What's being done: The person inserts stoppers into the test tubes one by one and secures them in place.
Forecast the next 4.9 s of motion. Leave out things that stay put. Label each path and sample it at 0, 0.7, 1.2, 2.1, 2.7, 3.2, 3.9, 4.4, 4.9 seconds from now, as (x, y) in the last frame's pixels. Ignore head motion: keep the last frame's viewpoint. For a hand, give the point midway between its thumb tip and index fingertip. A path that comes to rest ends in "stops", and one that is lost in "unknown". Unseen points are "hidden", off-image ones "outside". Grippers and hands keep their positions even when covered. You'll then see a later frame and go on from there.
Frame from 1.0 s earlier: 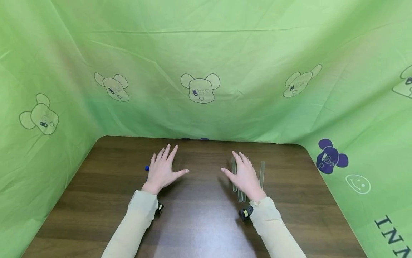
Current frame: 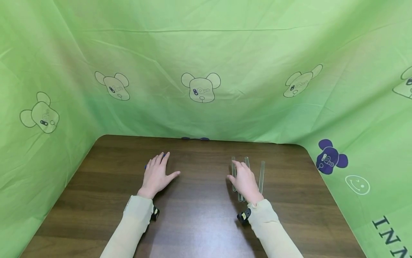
clear test tube: (234, 174) (232, 176) (229, 176) (228, 178) (228, 177) (227, 176) (225, 174) stops
blue stopper: (164, 155) (164, 155) (165, 155) (165, 155) (165, 155) (168, 152) (174, 154) (177, 155) (181, 154)
left hand: (185, 162) (181, 154) (178, 155) (177, 157) (177, 156) (181, 152) (188, 153) (191, 154) (194, 154)
right hand: (241, 168) (241, 170) (239, 171) (237, 173) (238, 173) (238, 171) (235, 170) (233, 170) (231, 172)

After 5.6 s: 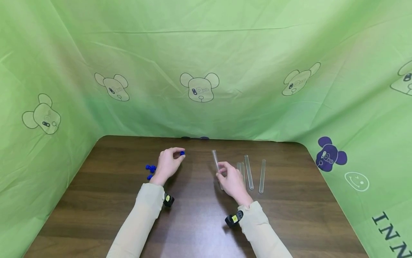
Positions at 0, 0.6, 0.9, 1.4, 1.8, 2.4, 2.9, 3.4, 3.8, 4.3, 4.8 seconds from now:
clear test tube: (218, 170) (215, 171) (213, 172) (210, 172) (208, 173) (206, 174) (204, 175) stops
blue stopper: (182, 153) (186, 150) (189, 148) (191, 145) (193, 144) (195, 146) (198, 148) (200, 151) stops
left hand: (196, 152) (201, 149) (203, 147) (206, 143) (207, 143) (208, 145) (211, 147) (212, 149) (212, 151) stops
right hand: (228, 169) (224, 171) (222, 172) (219, 172) (217, 172) (215, 174) (213, 175) (213, 176) (213, 176) (213, 176) (212, 180)

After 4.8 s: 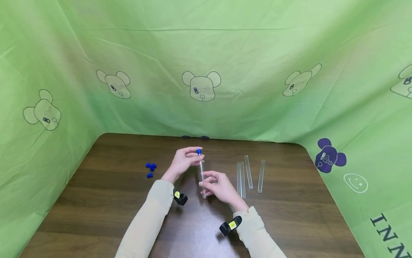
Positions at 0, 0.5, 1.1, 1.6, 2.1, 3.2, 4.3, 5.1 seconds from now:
clear test tube: (202, 175) (203, 175) (202, 175) (202, 175) (203, 174) (202, 172) (208, 169) (212, 168)
blue stopper: (199, 151) (200, 152) (200, 152) (200, 152) (199, 151) (199, 150) (206, 146) (212, 146)
left hand: (214, 153) (215, 154) (215, 152) (215, 154) (216, 153) (215, 152) (204, 150) (197, 153)
right hand: (212, 179) (211, 179) (211, 178) (211, 178) (211, 176) (211, 175) (217, 171) (221, 170)

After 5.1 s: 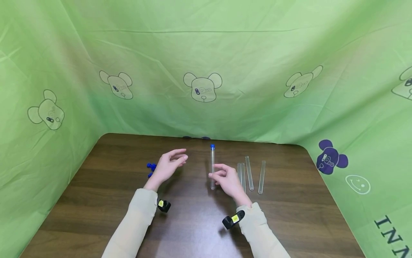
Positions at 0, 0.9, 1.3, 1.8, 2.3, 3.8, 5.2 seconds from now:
blue stopper: (212, 146) (215, 150) (213, 151) (214, 152) (214, 154) (214, 158) (212, 158)
left hand: (198, 153) (180, 155) (172, 154) (164, 159) (158, 166) (162, 174) (161, 168)

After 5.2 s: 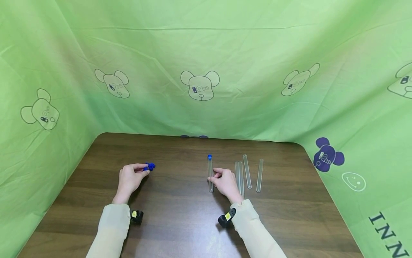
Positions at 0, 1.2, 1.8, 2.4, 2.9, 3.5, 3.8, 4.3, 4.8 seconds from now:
clear test tube: (238, 179) (238, 179) (238, 179) (238, 179) (238, 179) (238, 179) (237, 180) (233, 179) (229, 179)
blue stopper: (145, 168) (149, 166) (154, 165) (156, 165) (156, 166) (157, 166) stops
left hand: (159, 168) (162, 165) (167, 164) (170, 165) (170, 165) (171, 166) stops
right hand: (222, 173) (222, 172) (226, 167) (233, 163) (242, 164) (245, 168) (244, 169) (242, 171) (240, 173)

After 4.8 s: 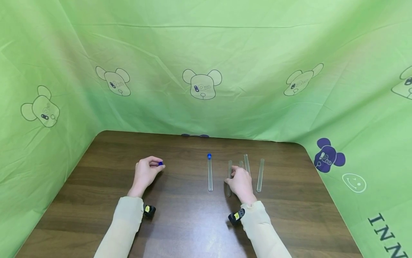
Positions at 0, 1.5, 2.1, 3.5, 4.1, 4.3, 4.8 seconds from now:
clear test tube: (229, 178) (227, 177) (226, 174) (221, 174) (220, 174) stops
blue stopper: (160, 163) (166, 162) (167, 161) (171, 155) (176, 153) (177, 153) (182, 156)
left hand: (175, 163) (180, 163) (180, 162) (185, 154) (189, 153) (191, 153) (193, 153)
right hand: (240, 173) (238, 174) (236, 172) (230, 174) (229, 175) (228, 175) (225, 176)

